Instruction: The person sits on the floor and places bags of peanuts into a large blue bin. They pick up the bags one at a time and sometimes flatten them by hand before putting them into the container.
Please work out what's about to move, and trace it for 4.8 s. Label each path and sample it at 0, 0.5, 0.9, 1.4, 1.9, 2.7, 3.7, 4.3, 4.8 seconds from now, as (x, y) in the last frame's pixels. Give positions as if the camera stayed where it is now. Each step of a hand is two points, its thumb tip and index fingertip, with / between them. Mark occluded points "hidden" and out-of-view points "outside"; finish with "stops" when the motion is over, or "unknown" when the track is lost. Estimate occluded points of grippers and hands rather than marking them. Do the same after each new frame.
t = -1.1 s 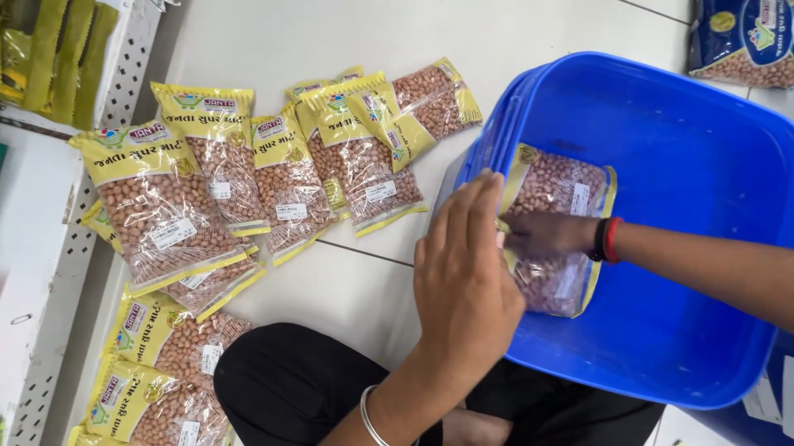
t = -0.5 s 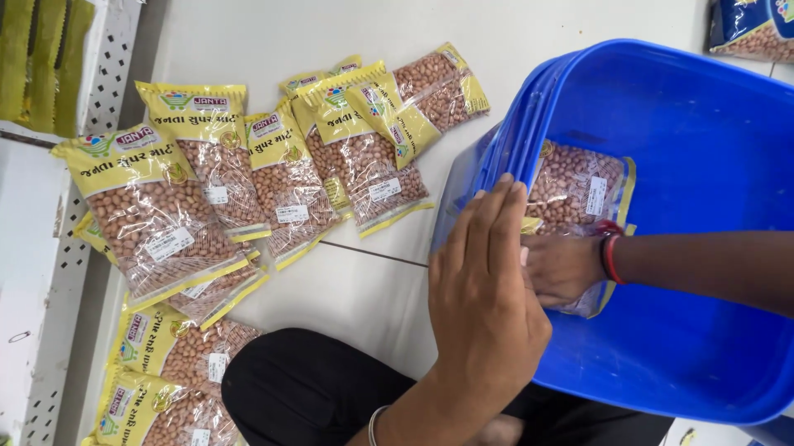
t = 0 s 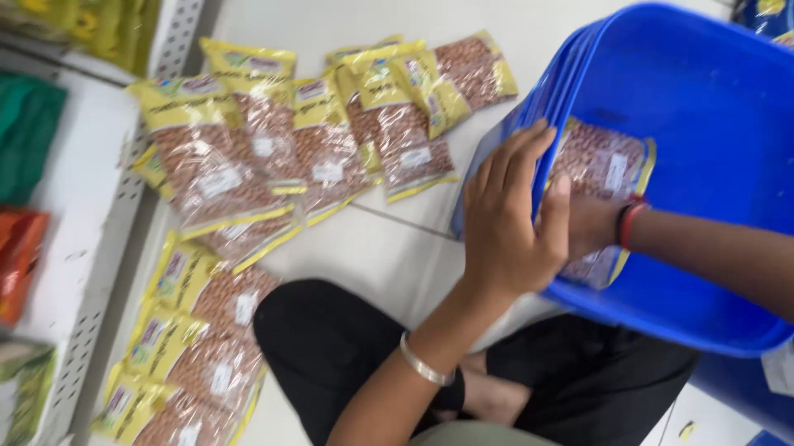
yellow-edged peanut bag: (598, 201) (567, 338) stops
yellow-edged peanut bag: (403, 125) (403, 125) (412, 159) (422, 234) (413, 275) (412, 270) (410, 261) (415, 270) (410, 282)
left hand: (548, 181)/(536, 128) (398, 203)/(382, 191) (403, 218)/(398, 220) (399, 259)/(391, 253) (384, 249)/(389, 222) (379, 244)/(385, 223) (380, 241)/(370, 234) (393, 232)/(383, 232) (398, 267)/(394, 223)
right hand: (546, 253)/(525, 232) (491, 347)/(480, 331) (433, 237)/(434, 234) (455, 270)/(457, 275) (415, 279)/(425, 246) (402, 262)/(403, 231) (401, 271)/(400, 238) (435, 285)/(434, 256) (410, 276)/(411, 246)

